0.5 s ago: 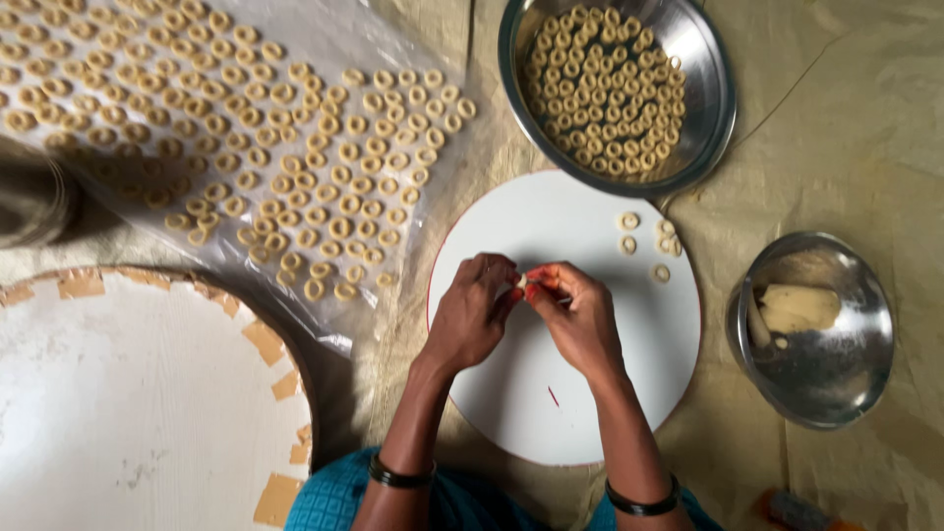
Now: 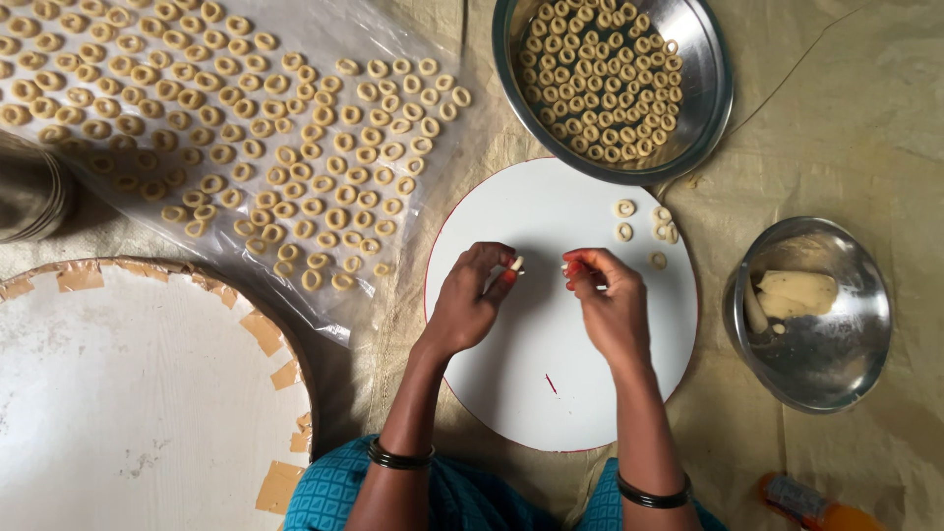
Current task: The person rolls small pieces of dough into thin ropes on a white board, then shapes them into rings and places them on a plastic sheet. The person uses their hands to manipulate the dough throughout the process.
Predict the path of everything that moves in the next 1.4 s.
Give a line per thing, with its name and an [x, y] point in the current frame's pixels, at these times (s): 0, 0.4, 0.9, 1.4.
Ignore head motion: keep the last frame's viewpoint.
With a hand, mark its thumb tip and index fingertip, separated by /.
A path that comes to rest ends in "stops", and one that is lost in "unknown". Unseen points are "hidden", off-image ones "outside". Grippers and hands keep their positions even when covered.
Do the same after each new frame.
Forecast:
right hand: [572, 269]/[564, 262] [549, 282]/[542, 269] [551, 272]/[543, 258] [553, 262]/[548, 252]

